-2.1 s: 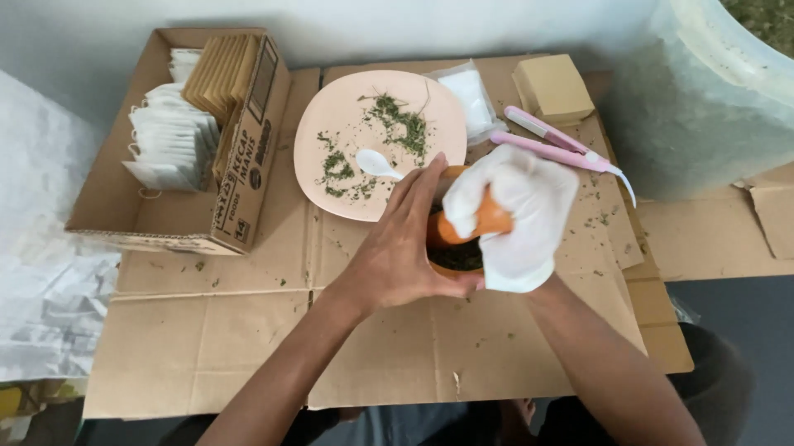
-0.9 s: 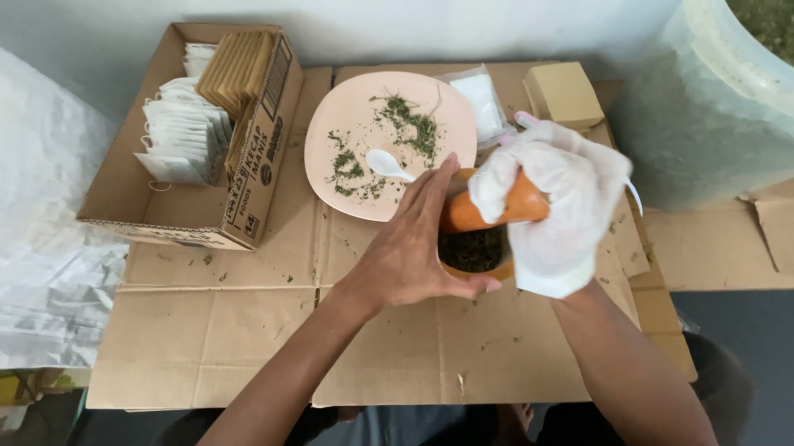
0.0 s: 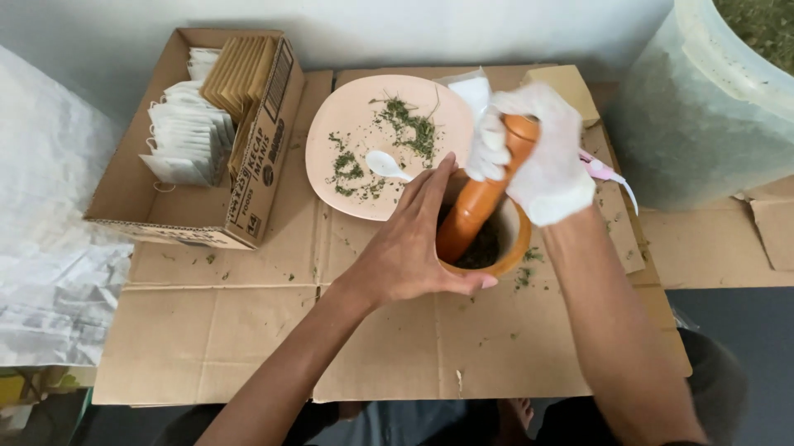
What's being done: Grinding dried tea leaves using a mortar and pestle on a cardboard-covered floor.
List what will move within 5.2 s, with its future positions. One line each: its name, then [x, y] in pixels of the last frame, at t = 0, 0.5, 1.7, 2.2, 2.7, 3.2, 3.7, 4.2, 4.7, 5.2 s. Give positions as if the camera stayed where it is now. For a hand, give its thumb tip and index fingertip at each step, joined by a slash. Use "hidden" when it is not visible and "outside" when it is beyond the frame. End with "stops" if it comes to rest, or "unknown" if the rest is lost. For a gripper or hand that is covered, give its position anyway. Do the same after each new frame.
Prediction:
wooden pestle: [488, 190] [482, 224] [485, 193] [486, 173] [501, 193] [470, 217] [485, 217] [465, 211] [489, 201] [481, 176]
left hand: [492, 293]/[449, 156] [491, 294]/[451, 162] [494, 289]/[455, 159] [496, 290]/[456, 164] [496, 289]/[455, 157] [485, 290]/[455, 159] [493, 291]/[450, 156] [497, 289]/[462, 171] [495, 291]/[456, 161] [496, 291]/[452, 162]
right hand: [499, 102]/[505, 143] [469, 187]/[458, 221] [494, 135]/[480, 166] [465, 95]/[464, 147] [528, 101]/[516, 144] [471, 166]/[453, 205] [523, 171]/[492, 213] [434, 171]/[443, 206] [487, 141]/[483, 186] [448, 125]/[454, 153]

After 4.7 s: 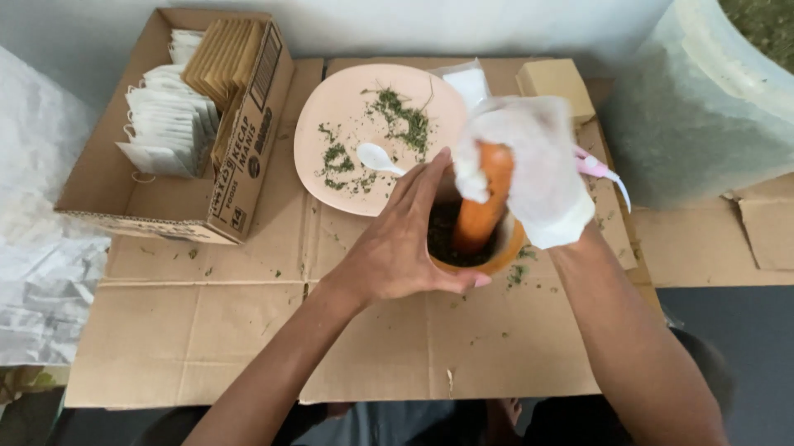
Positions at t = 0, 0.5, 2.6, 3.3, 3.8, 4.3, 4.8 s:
wooden pestle: [483, 198] [475, 172] [451, 234] [507, 191] [494, 181] [501, 196] [464, 200]
left hand: [488, 290]/[448, 155] [488, 291]/[444, 157] [466, 299]/[450, 177] [482, 293]/[448, 152] [484, 291]/[447, 157] [483, 291]/[450, 155] [483, 292]/[452, 163]
right hand: [481, 135]/[476, 182] [441, 117]/[446, 147] [458, 187]/[435, 221] [555, 101]/[547, 138] [490, 110]/[479, 163] [546, 102]/[521, 140] [469, 139]/[455, 203]

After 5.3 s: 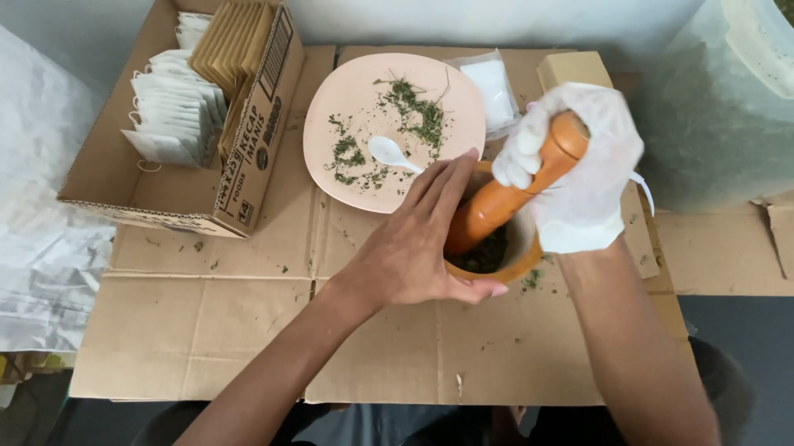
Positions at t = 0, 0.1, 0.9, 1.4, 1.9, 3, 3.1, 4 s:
wooden pestle: [516, 186] [506, 185] [521, 182] [482, 213] [503, 184] [567, 161] [528, 187] [519, 181]
right hand: [563, 99]/[539, 143] [519, 83]/[512, 141] [543, 71]/[527, 123] [490, 157]/[460, 210] [526, 90]/[501, 146] [638, 38]/[584, 98] [578, 74]/[552, 124] [506, 98]/[487, 161]

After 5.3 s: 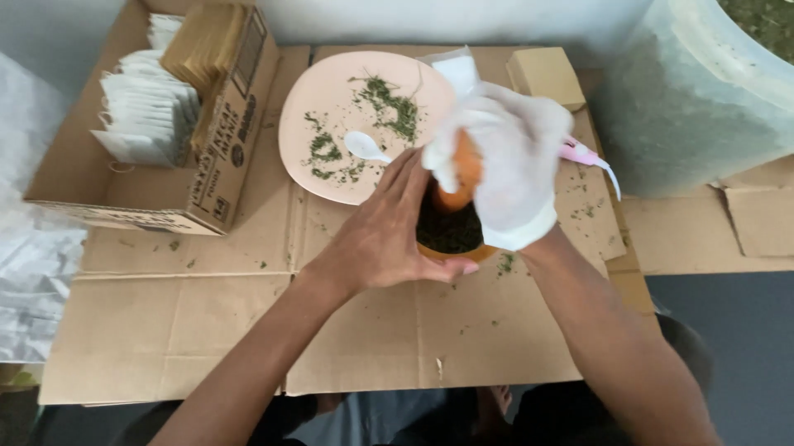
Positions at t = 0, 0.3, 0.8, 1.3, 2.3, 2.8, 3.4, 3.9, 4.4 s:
wooden pestle: [462, 171] [482, 162] [468, 184] [512, 172] [516, 203] [495, 189] [508, 182] [500, 191] [477, 178]
right hand: [451, 126]/[442, 168] [465, 82]/[456, 132] [444, 100]/[442, 156] [550, 105]/[527, 143] [575, 134]/[520, 202] [551, 105]/[505, 174] [568, 93]/[521, 151] [564, 115]/[518, 176] [513, 150]/[473, 178]

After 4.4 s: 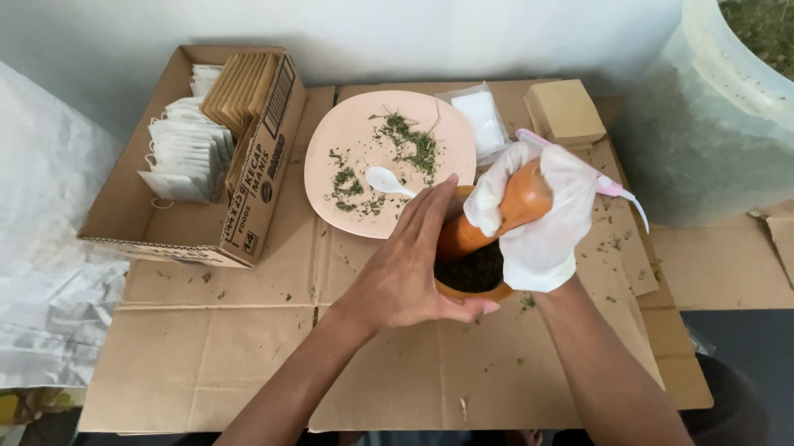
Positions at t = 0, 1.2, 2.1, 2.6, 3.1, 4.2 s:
wooden pestle: [495, 213] [506, 209] [520, 200] [507, 198] [508, 212] [478, 234]
right hand: [531, 187]/[492, 213] [548, 125]/[513, 181] [551, 88]/[524, 164] [552, 100]/[519, 153] [535, 133]/[491, 199] [446, 178]/[462, 237]

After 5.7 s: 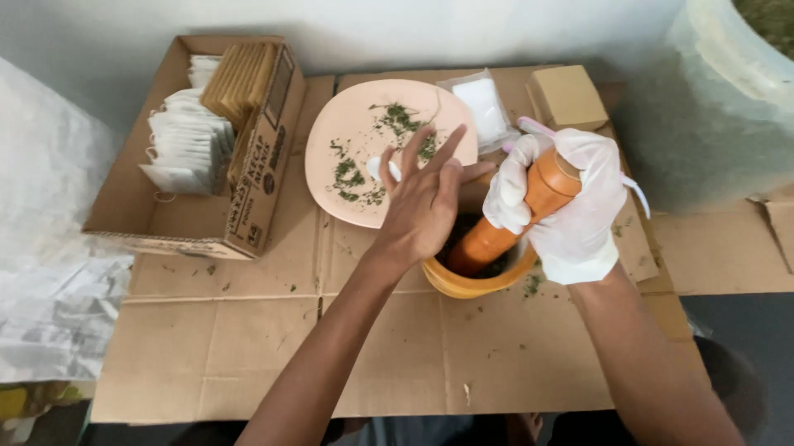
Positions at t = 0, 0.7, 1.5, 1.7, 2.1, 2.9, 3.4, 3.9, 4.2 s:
wooden pestle: [515, 214] [563, 226] [516, 217] [514, 207] [511, 194] [518, 200] [515, 220] [503, 230] [502, 210]
left hand: [454, 169]/[495, 166] [465, 192]/[507, 196] [457, 198]/[505, 205] [464, 197]/[506, 205] [466, 196]/[502, 211] [463, 198]/[499, 206] [460, 198]/[503, 204] [463, 199]/[500, 216] [464, 197]/[482, 232]
right hand: [578, 133]/[514, 190] [598, 167]/[552, 225] [621, 169]/[549, 196] [583, 117]/[529, 160] [521, 105]/[493, 176] [584, 128]/[516, 173] [589, 124]/[523, 169] [526, 162]/[481, 215] [551, 132]/[508, 186]

